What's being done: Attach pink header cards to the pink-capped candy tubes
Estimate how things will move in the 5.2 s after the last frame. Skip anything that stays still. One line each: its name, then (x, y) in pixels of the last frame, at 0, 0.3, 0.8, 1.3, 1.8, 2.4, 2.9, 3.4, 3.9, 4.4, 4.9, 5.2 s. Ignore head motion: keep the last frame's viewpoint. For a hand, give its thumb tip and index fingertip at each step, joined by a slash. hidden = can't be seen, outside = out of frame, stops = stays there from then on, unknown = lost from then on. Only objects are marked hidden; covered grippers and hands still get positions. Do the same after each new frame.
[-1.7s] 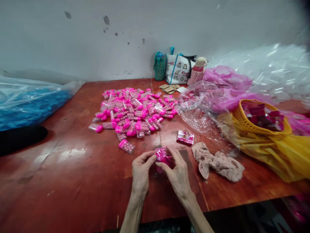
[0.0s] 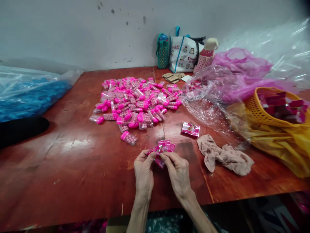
pink printed label sleeve: (156, 157) (154, 158) (156, 158) (145, 164) (142, 165) (121, 166) (108, 163) (123, 162) (130, 160) (133, 153) (139, 148) (140, 146)
pink-capped candy tube: (129, 138) (129, 138) (129, 138) (129, 138) (129, 138) (129, 138) (139, 150) (145, 163) (149, 164) (151, 163) (153, 161) (153, 159)
left hand: (156, 153)/(153, 154) (153, 153)/(150, 154) (153, 153)/(149, 150) (142, 158)/(137, 158) (137, 162)/(133, 166) (118, 163)/(119, 161) (104, 162)/(104, 161) (120, 160)/(119, 156) (130, 155)/(126, 150) (138, 154)/(137, 151) (145, 152)/(144, 149) (143, 150)/(150, 150)
right hand: (162, 156)/(159, 157) (162, 154)/(158, 155) (163, 154)/(162, 167) (153, 162)/(150, 166) (150, 159)/(147, 163) (136, 145)/(134, 148) (137, 154)/(140, 155) (144, 170)/(147, 170) (150, 171)/(151, 170) (153, 169)/(152, 164) (155, 167)/(152, 159) (154, 166)/(152, 159)

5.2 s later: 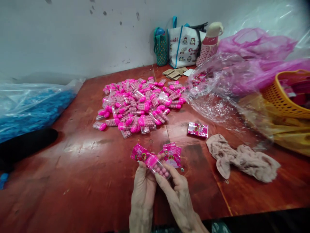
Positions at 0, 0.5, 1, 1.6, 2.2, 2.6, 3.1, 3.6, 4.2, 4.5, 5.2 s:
pink printed label sleeve: (141, 155) (143, 156) (147, 154) (139, 156) (142, 155) (144, 153) (161, 155) (168, 152) (173, 152) (176, 150) (177, 149)
pink-capped candy tube: (158, 167) (160, 171) (162, 170) (156, 172) (159, 171) (156, 169) (163, 177) (166, 172) (164, 167) (166, 165) (169, 168)
left hand: (145, 160)/(153, 157) (150, 165)/(159, 161) (157, 163)/(160, 160) (148, 161)/(153, 158) (153, 164)/(158, 161) (153, 162)/(158, 162) (156, 164)/(165, 169) (171, 165)/(168, 164) (168, 166)/(164, 161) (169, 163)/(166, 158) (169, 162)/(168, 160)
right hand: (159, 176)/(156, 168) (161, 180)/(158, 170) (160, 177)/(157, 176) (156, 179)/(152, 171) (159, 178)/(154, 172) (166, 170)/(162, 165) (169, 161)/(166, 171) (173, 156)/(170, 162) (172, 160)/(170, 171) (175, 156)/(170, 166) (174, 157)/(168, 169)

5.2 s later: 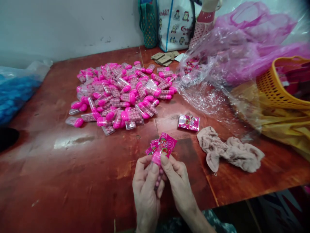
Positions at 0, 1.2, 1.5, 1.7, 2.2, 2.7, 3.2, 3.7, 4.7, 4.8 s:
pink printed label sleeve: (165, 148) (172, 150) (162, 151) (164, 146) (175, 157) (160, 157) (149, 151) (142, 156) (157, 158) (159, 160)
pink-capped candy tube: (156, 170) (162, 170) (155, 172) (157, 167) (160, 175) (164, 178) (163, 168) (155, 172) (157, 194) (157, 196)
left hand: (156, 163)/(155, 160) (156, 160)/(158, 159) (150, 164)/(151, 164) (154, 160)/(152, 159) (150, 162)/(156, 168) (158, 158)/(160, 162) (155, 156)/(161, 157) (143, 157)/(155, 154) (153, 156)/(164, 156) (157, 158)/(166, 157)
right hand: (161, 158)/(155, 171) (163, 162)/(160, 162) (158, 161)/(150, 163) (159, 160)/(152, 161) (155, 159)/(156, 174) (159, 181)/(156, 179) (163, 177)/(157, 174) (155, 177)/(150, 175) (157, 202)/(159, 200) unknown

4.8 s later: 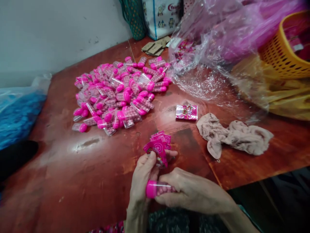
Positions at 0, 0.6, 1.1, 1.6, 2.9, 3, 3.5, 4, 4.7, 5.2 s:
pink printed label sleeve: (157, 153) (143, 153) (141, 153) (157, 163) (154, 160) (153, 161) (153, 159) (154, 161) (145, 165) (139, 177)
pink-capped candy tube: (160, 186) (155, 197) (179, 148) (182, 145) stops
left hand: (155, 152)/(164, 149) (143, 154)/(152, 149) (139, 155)/(151, 146) (144, 166)/(140, 155) (146, 159)/(137, 152) (146, 160)/(138, 152) (146, 160)/(140, 157) (148, 160)/(143, 157) (137, 159)/(138, 159) (131, 172)/(132, 169)

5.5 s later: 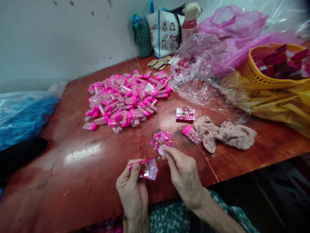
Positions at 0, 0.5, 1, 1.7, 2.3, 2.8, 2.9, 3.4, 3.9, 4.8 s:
pink printed label sleeve: (145, 169) (143, 167) (136, 165) (145, 157) (149, 154) (147, 155) (147, 155) (149, 155) (145, 151) (143, 148)
pink-capped candy tube: (192, 135) (192, 135) (191, 135) (172, 151) (170, 150) (166, 154) (165, 155) (167, 156) (165, 155) (162, 156)
left hand: (137, 164)/(137, 163) (139, 167)/(140, 165) (128, 160)/(128, 161) (139, 154)/(138, 153) (142, 151)/(142, 151) (142, 151)/(143, 152) (142, 151)/(143, 150) (147, 150)/(143, 149) (151, 150)/(150, 149) (151, 151)/(153, 145)
right hand: (170, 154)/(162, 151) (147, 177)/(148, 180) (185, 141)/(186, 132) (169, 154)/(170, 145) (167, 153)/(169, 144) (163, 158)/(163, 148) (163, 159)/(161, 149) (165, 161)/(162, 153) (161, 160)/(161, 149) (160, 160)/(156, 154)

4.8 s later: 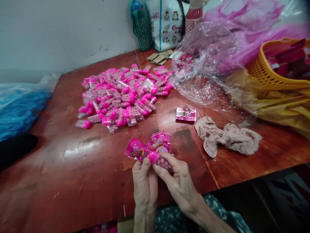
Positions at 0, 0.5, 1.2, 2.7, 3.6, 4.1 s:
pink printed label sleeve: (139, 151) (137, 153) (140, 149) (155, 152) (153, 177) (151, 176)
pink-capped candy tube: (160, 162) (160, 161) (159, 160) (177, 147) stops
left hand: (148, 156)/(150, 148) (148, 158)/(155, 151) (149, 156)/(156, 151) (157, 160)/(161, 161) (149, 175)/(146, 169) (143, 176)/(138, 166)
right hand: (157, 166)/(153, 160) (157, 167)/(151, 160) (156, 167)/(154, 169) (169, 153)/(163, 152) (168, 172)/(154, 162) (173, 158)/(169, 151)

